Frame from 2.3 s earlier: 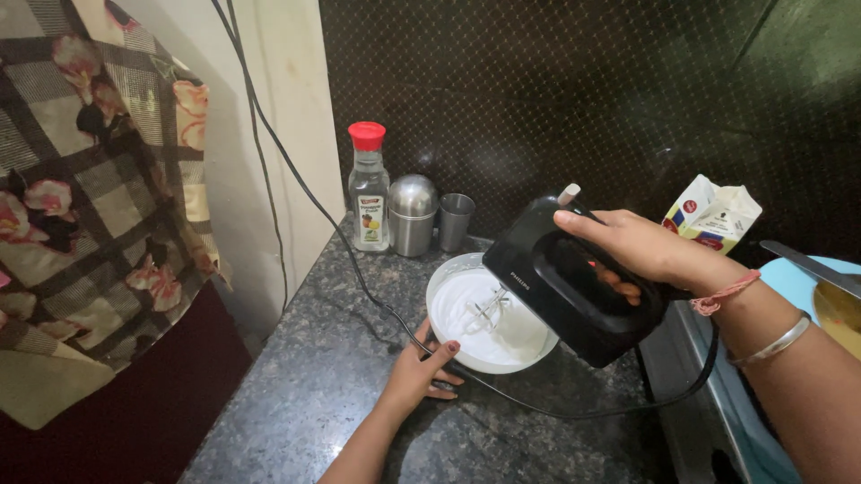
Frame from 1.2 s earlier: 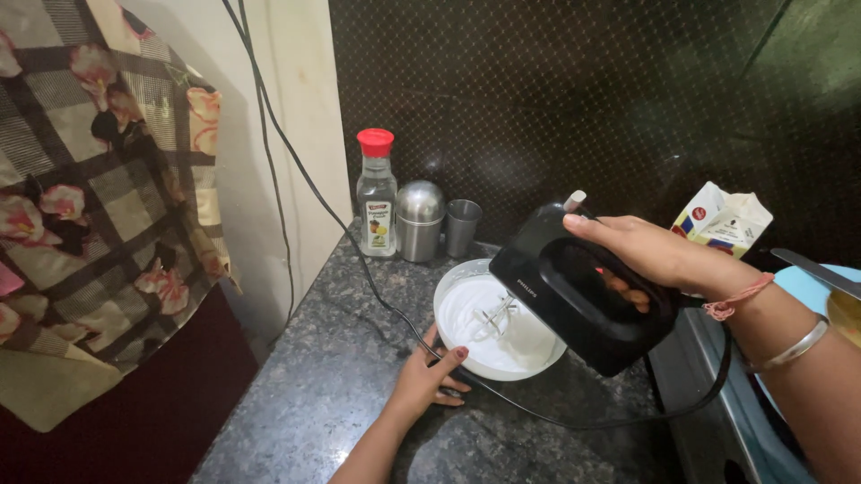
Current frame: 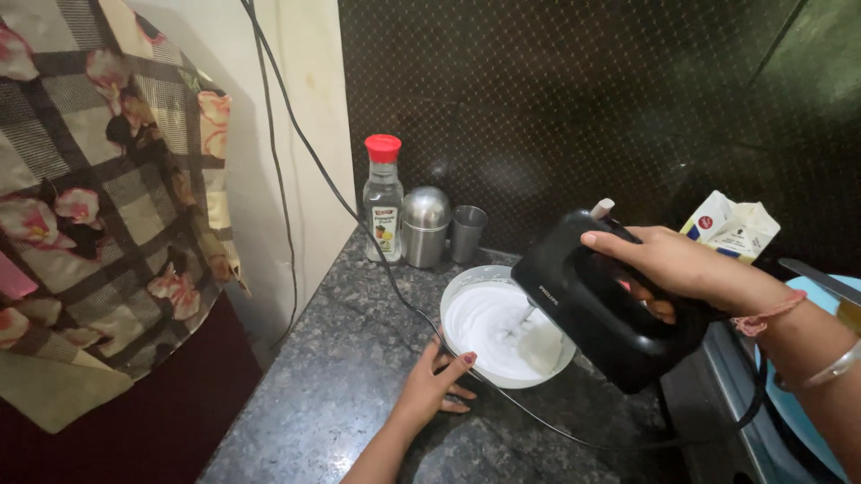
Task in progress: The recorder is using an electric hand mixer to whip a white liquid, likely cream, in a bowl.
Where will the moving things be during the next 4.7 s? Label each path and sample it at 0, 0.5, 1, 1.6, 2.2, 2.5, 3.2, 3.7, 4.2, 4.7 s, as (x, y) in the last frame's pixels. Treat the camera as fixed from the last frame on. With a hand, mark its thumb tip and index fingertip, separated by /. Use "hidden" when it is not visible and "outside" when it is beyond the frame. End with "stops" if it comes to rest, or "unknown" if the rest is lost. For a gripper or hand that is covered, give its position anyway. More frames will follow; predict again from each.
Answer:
black electric hand mixer: (607, 300) (574, 290) (601, 302) (588, 285) (585, 299) (606, 291) (569, 287) (613, 293) (585, 287) (628, 294)
right hand: (583, 235)/(624, 281) (553, 228)/(560, 258) (582, 222)/(603, 282) (566, 217)/(575, 234) (542, 240)/(577, 214) (577, 224)/(596, 232) (536, 227)/(556, 216) (586, 232)/(622, 214) (571, 229)/(577, 212) (596, 246)/(624, 215)

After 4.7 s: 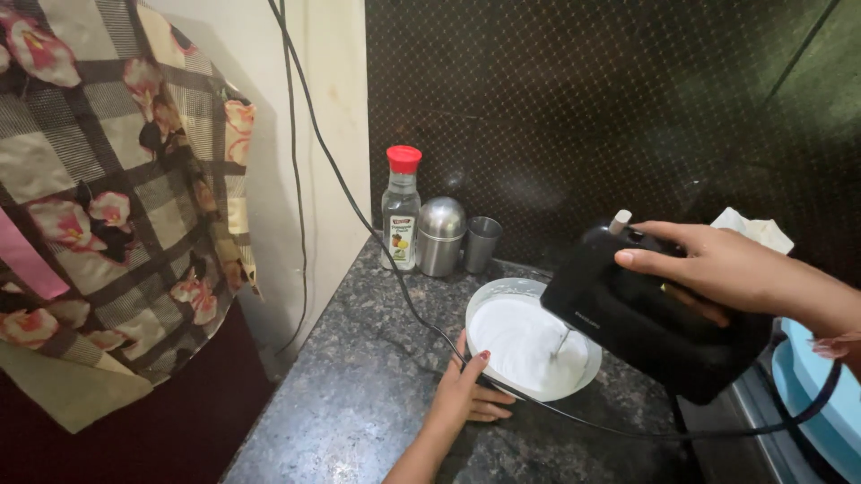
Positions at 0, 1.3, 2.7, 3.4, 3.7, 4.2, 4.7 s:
black electric hand mixer: (651, 313) (612, 316) (588, 313) (576, 302) (581, 310) (582, 306) (600, 311)
right hand: (620, 264)/(647, 234) (594, 260)/(606, 243) (564, 246)/(608, 234) (563, 237)/(584, 247) (559, 245)/(582, 252) (561, 237)/(603, 229) (620, 221)/(627, 291)

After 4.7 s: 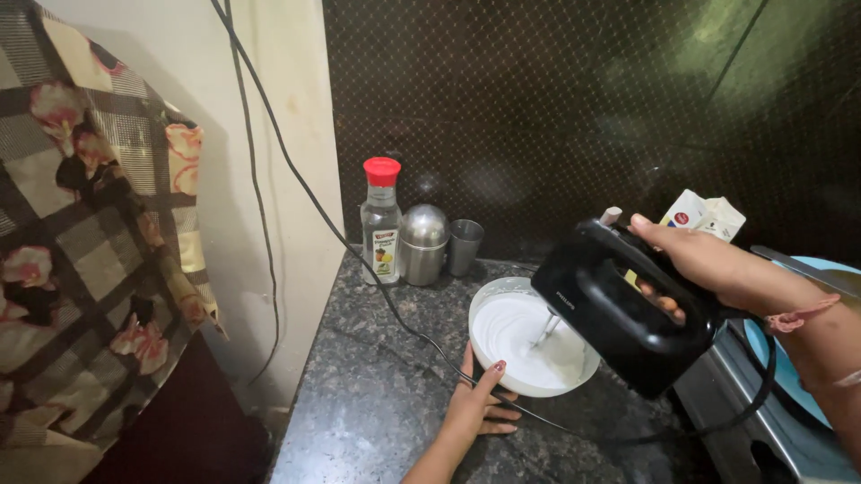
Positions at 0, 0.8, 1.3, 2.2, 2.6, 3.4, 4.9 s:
right hand: (632, 218)/(647, 285) (611, 225)/(654, 283) (610, 228)/(648, 291) (610, 226)/(651, 294) (614, 227)/(604, 257) (588, 229)/(616, 267) (586, 229)/(606, 273)

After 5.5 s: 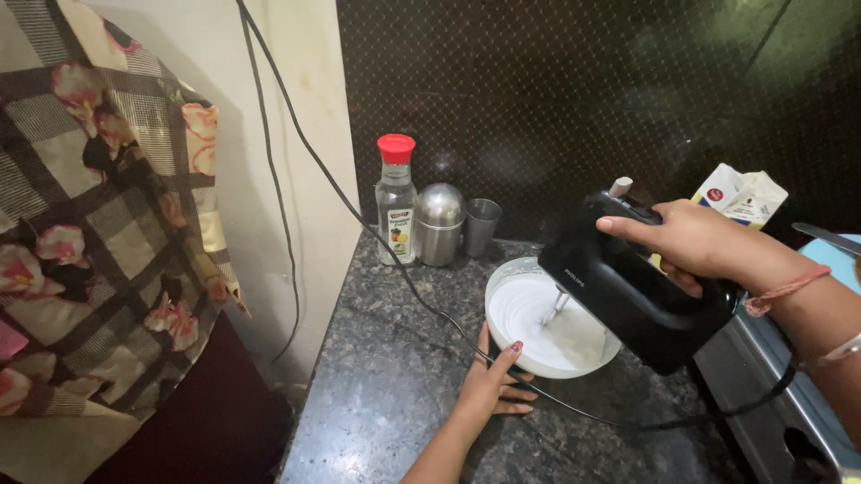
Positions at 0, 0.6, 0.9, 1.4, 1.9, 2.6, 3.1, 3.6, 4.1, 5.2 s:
black electric hand mixer: (638, 282) (616, 269) (625, 281) (651, 296) (666, 294) (634, 274) (638, 289) (673, 295) (636, 275) (673, 303)
left hand: (517, 346)/(482, 322) (518, 348)/(484, 324) (516, 347)/(482, 324) (515, 345)/(480, 323) (517, 344)/(485, 321) (518, 347)/(485, 323) (516, 345)/(479, 323) (519, 344)/(479, 312) (496, 324)/(492, 313) (500, 325)/(493, 312)
right hand: (603, 225)/(651, 256) (581, 212)/(637, 250) (593, 223)/(646, 264) (621, 241)/(669, 276) (645, 239)/(681, 263) (609, 216)/(659, 255) (602, 238)/(665, 272) (646, 234)/(714, 280) (607, 219)/(664, 257) (640, 247)/(708, 285)

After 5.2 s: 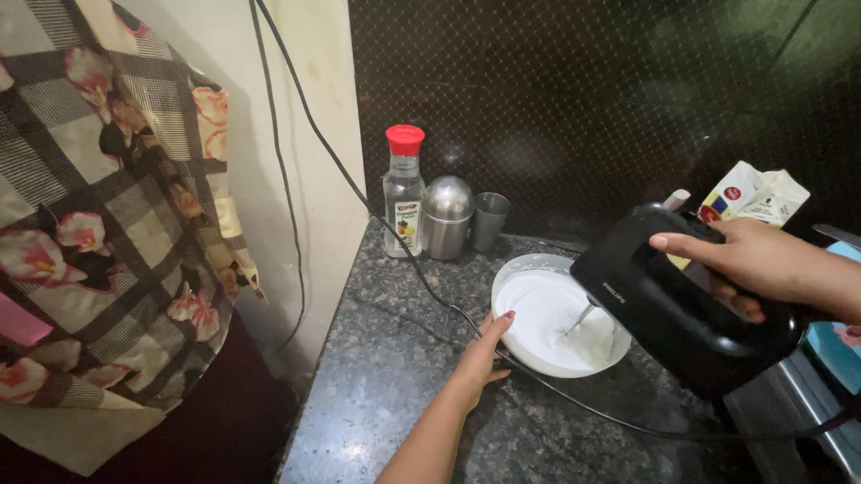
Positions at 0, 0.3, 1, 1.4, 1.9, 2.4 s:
black electric hand mixer: (685, 300) (675, 284) (647, 287) (698, 286) (646, 276) (687, 282)
right hand: (654, 242)/(722, 282) (651, 229)/(686, 260) (616, 234)/(672, 273) (663, 237)/(730, 268) (622, 228)/(652, 250) (650, 233)/(699, 246)

